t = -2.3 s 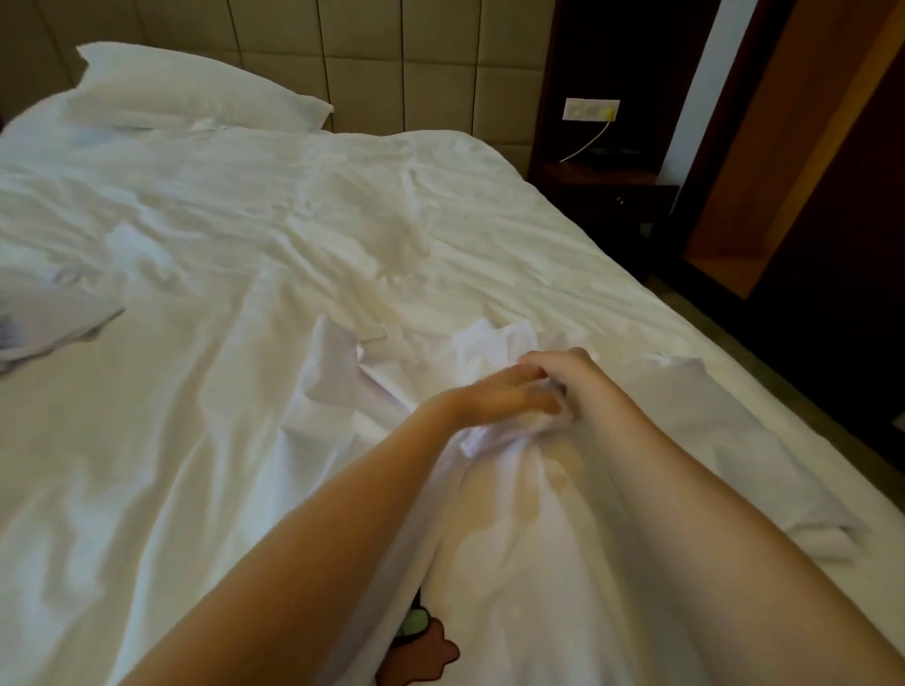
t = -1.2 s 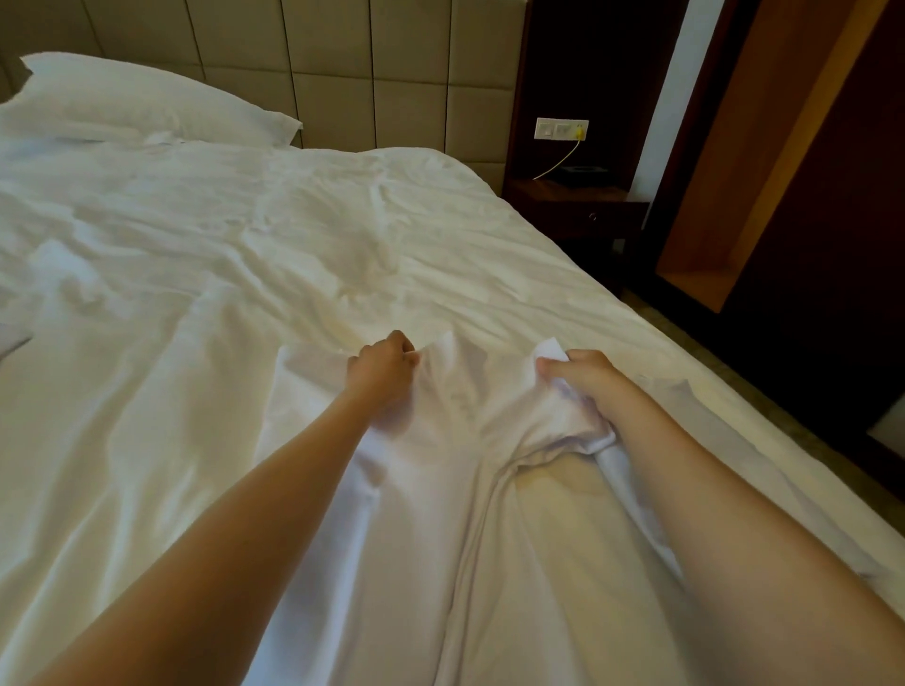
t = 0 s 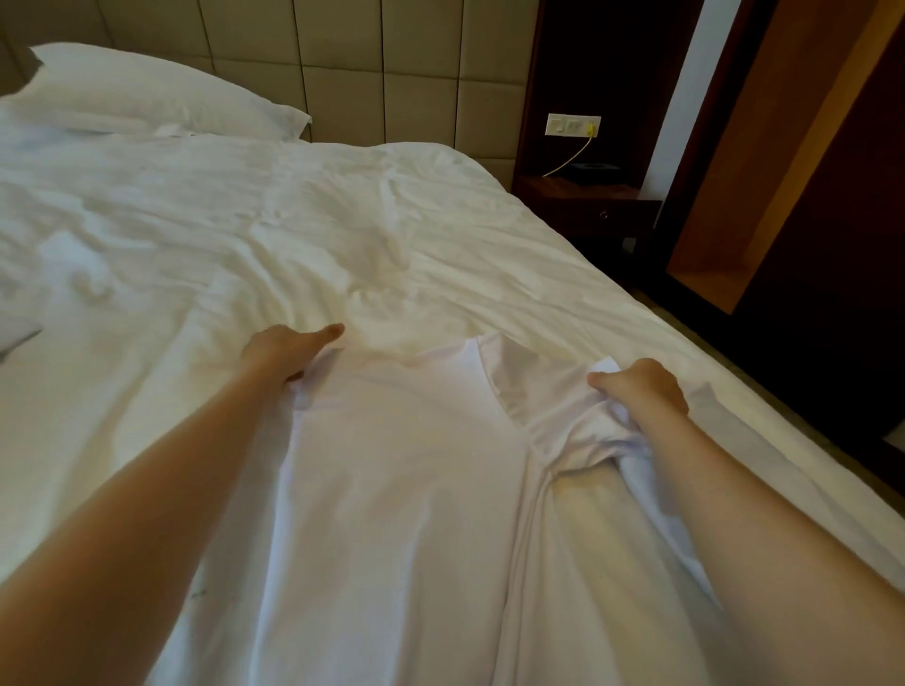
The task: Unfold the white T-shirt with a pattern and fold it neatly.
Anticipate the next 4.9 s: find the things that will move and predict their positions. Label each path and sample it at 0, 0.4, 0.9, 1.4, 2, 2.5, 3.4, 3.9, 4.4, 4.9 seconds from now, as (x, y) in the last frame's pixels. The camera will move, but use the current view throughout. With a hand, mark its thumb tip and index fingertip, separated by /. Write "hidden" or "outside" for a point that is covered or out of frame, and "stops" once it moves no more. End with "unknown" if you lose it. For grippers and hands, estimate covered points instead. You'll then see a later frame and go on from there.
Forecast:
white T-shirt with a pattern: (424, 502) (433, 501) (369, 466) (383, 485) (402, 502) (403, 540) (414, 511) (418, 508) (422, 521) (418, 515)
left hand: (341, 326)/(301, 364) (351, 378)/(344, 392) (252, 296)/(236, 304) (256, 352)/(255, 369) (274, 425)/(261, 427) (227, 647)/(218, 608) outside outside unknown
right hand: (591, 375)/(619, 388) (607, 364)/(617, 368) (528, 317)/(529, 323) (497, 345)/(516, 364) (530, 385)/(568, 381) (367, 589)/(378, 597) outside outside outside outside

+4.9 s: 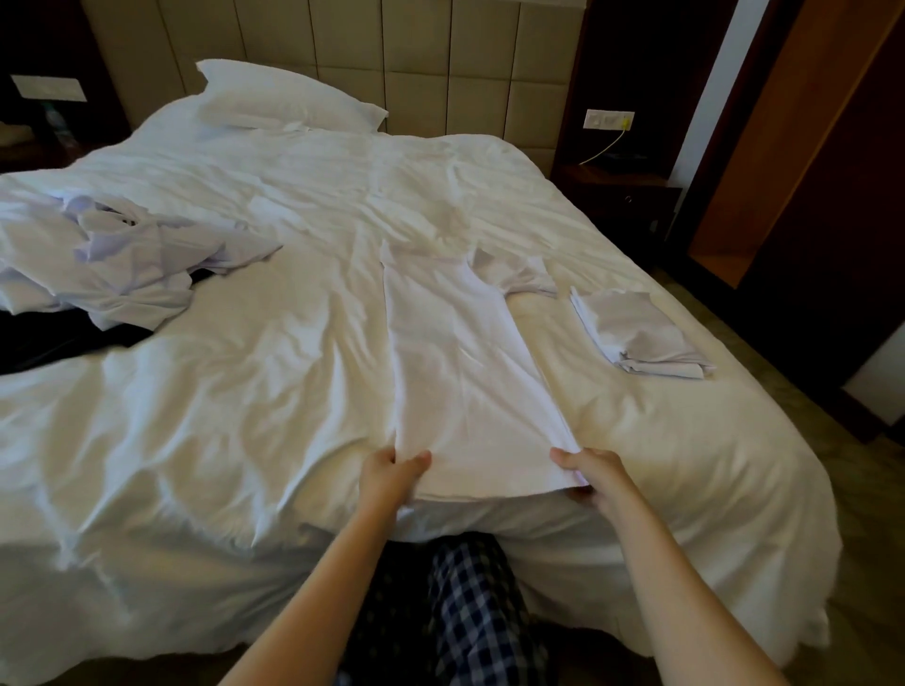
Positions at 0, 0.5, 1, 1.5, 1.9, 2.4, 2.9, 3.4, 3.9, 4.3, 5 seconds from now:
white T-shirt with a pattern: (470, 375) (452, 392) (457, 414) (457, 414) (462, 396) (471, 380) (444, 385) (448, 382) (445, 379) (446, 336) (452, 390)
left hand: (424, 455)/(414, 460) (381, 473)/(341, 441) (450, 347)/(437, 324) (474, 314)/(468, 295) (492, 290)/(484, 272) (489, 269)/(492, 277) (427, 291)/(425, 279) (421, 276)/(395, 243) (424, 278)/(415, 275) (420, 227)/(409, 216) (403, 329)/(432, 314)
right hand: (546, 459)/(554, 460) (507, 496)/(536, 499) (521, 355)/(524, 365) (523, 292)/(518, 306) (534, 276)/(519, 275) (521, 242)/(515, 248) (441, 267)/(447, 249) (471, 282)/(494, 268) (462, 291)/(472, 292) (465, 237)/(471, 230) (485, 283)/(469, 280)

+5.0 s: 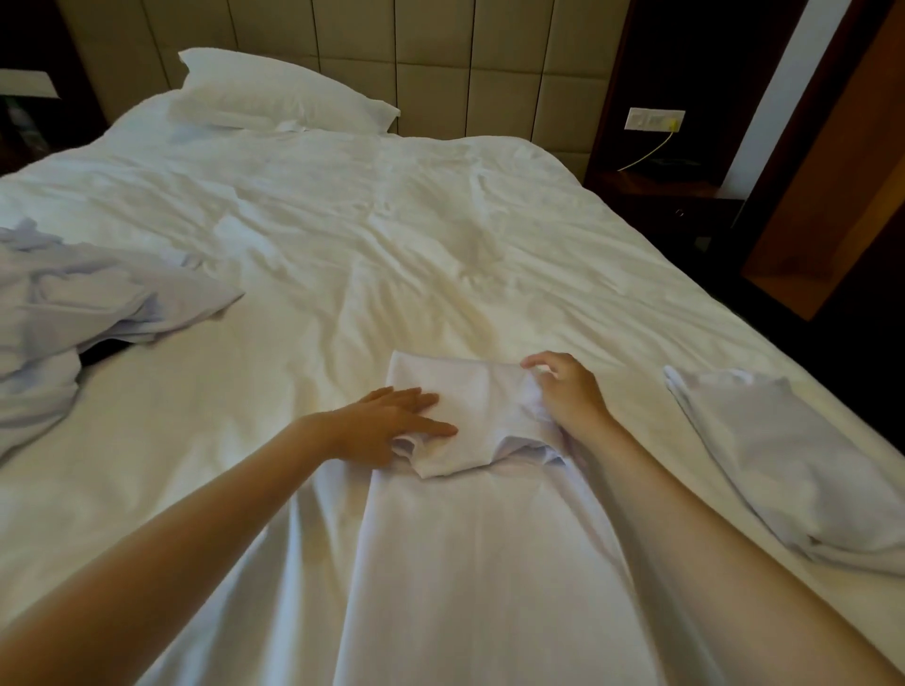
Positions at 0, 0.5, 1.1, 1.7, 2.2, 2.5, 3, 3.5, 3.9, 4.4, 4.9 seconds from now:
white T-shirt with a pattern: (484, 516) (486, 533) (485, 537) (479, 541) (481, 559) (493, 590) (496, 585) (493, 618) (489, 590) (485, 527) (483, 511)
left hand: (413, 448)/(460, 422) (424, 465)/(468, 417) (477, 378)/(489, 343) (453, 394)/(445, 363) (427, 451)/(389, 407) (422, 514)/(371, 461) (406, 659)/(335, 557) outside outside (396, 605)/(375, 654) (377, 576)/(335, 543)
right hand: (545, 374)/(518, 364) (518, 416)/(526, 414) (534, 399)/(552, 378) (481, 410)/(488, 375) (528, 447)/(553, 408) (558, 512)/(583, 462) (596, 660)/(651, 566) outside outside (611, 606)/(669, 674) (591, 567)/(647, 556)

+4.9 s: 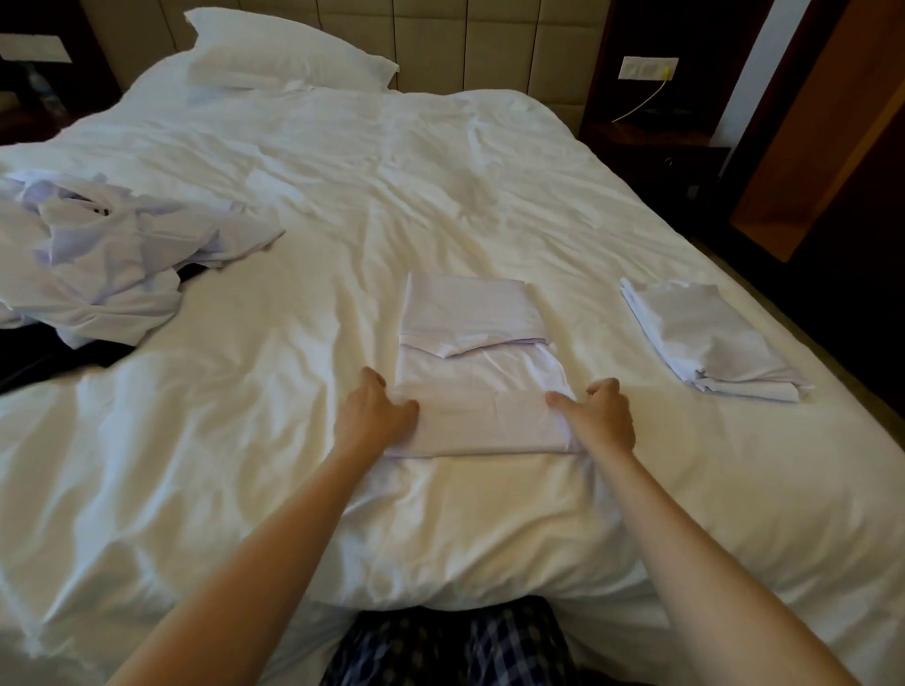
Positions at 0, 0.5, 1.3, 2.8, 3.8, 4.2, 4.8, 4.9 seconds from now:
white T-shirt with a pattern: (478, 371) (477, 382) (480, 364) (488, 411) (482, 402) (481, 401) (635, 315) (661, 307)
left hand: (408, 397)/(378, 382) (425, 310)/(396, 304) (433, 290)/(430, 276) (457, 377)/(445, 343) (406, 432)/(407, 443) (475, 442)/(465, 423) (620, 315)/(605, 288) (653, 292)/(638, 268)
right hand: (548, 392)/(588, 391) (525, 315)/(551, 318) (519, 306)/(524, 290) (519, 362)/(532, 347) (533, 405)/(535, 412) (548, 418)/(555, 394) (714, 336)/(746, 320) (735, 331)/(754, 317)

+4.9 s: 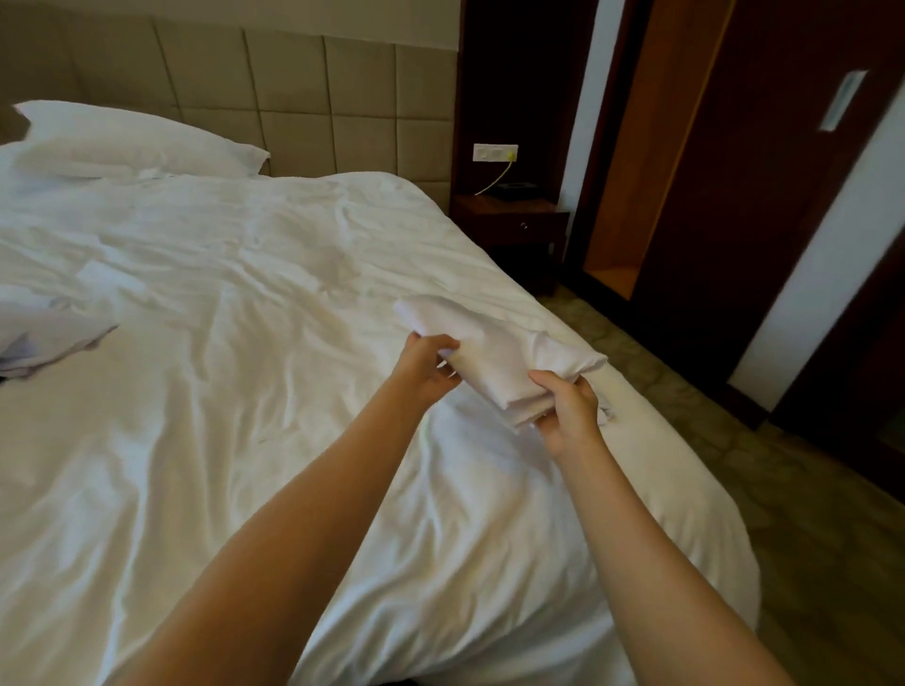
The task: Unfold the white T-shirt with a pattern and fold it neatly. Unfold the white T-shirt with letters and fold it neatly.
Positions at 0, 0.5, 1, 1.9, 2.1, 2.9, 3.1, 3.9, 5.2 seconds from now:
white T-shirt with a pattern: (498, 356) (543, 359) (541, 362) (499, 387) stops
white T-shirt with letters: outside outside outside outside outside outside outside outside (146, 445)
left hand: (459, 350)/(447, 330) (515, 356)/(507, 357) (520, 379)/(475, 356) (311, 390)/(299, 341) (232, 402)/(220, 355) outside outside (12, 443)/(16, 449) (122, 502)/(134, 492)
right hand: (526, 374)/(545, 360) (551, 376)/(569, 374) (544, 392)/(556, 405) (399, 392)/(402, 354) (327, 399)/(329, 360) (28, 479)/(28, 441) (11, 480)/(10, 446) (60, 435)/(51, 443) (214, 500)/(237, 510)

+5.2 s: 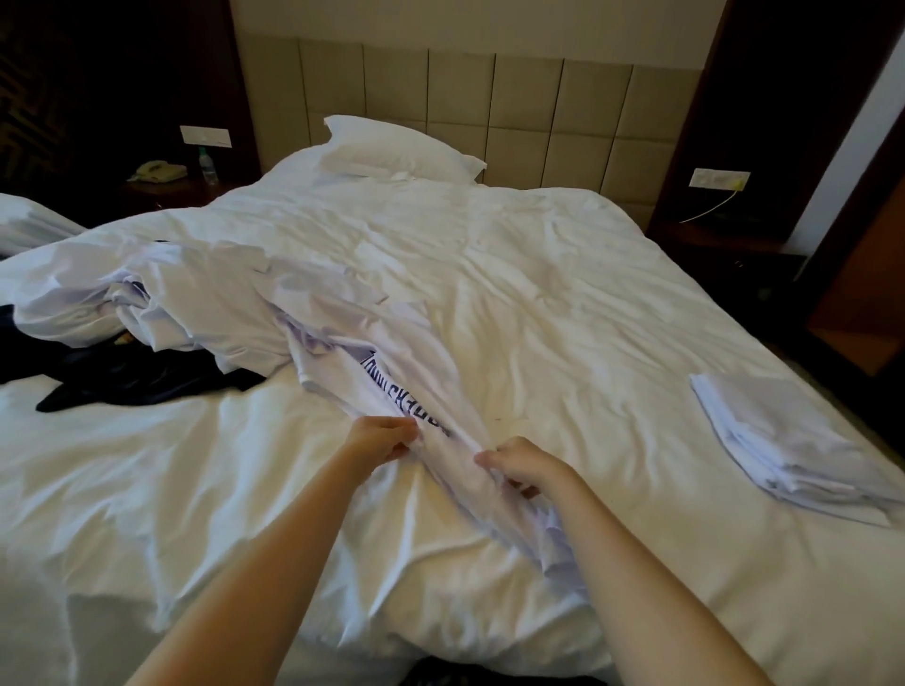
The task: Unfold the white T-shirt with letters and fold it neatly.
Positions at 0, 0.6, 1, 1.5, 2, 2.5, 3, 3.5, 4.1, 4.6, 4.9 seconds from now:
white T-shirt with letters: (410, 396) (412, 442) (409, 483) (406, 530) (450, 544) (470, 559) (494, 611) (499, 534) (523, 547) (504, 511) (509, 510)
left hand: (413, 436)/(420, 432) (389, 434)/(379, 451) (381, 421)/(367, 435) (413, 548)/(406, 571) (364, 508)/(371, 498) (397, 488)/(372, 497) (452, 437)/(447, 426) (438, 433)/(432, 414) (427, 446)/(426, 457) (397, 362)/(387, 354) (382, 341)/(386, 351)

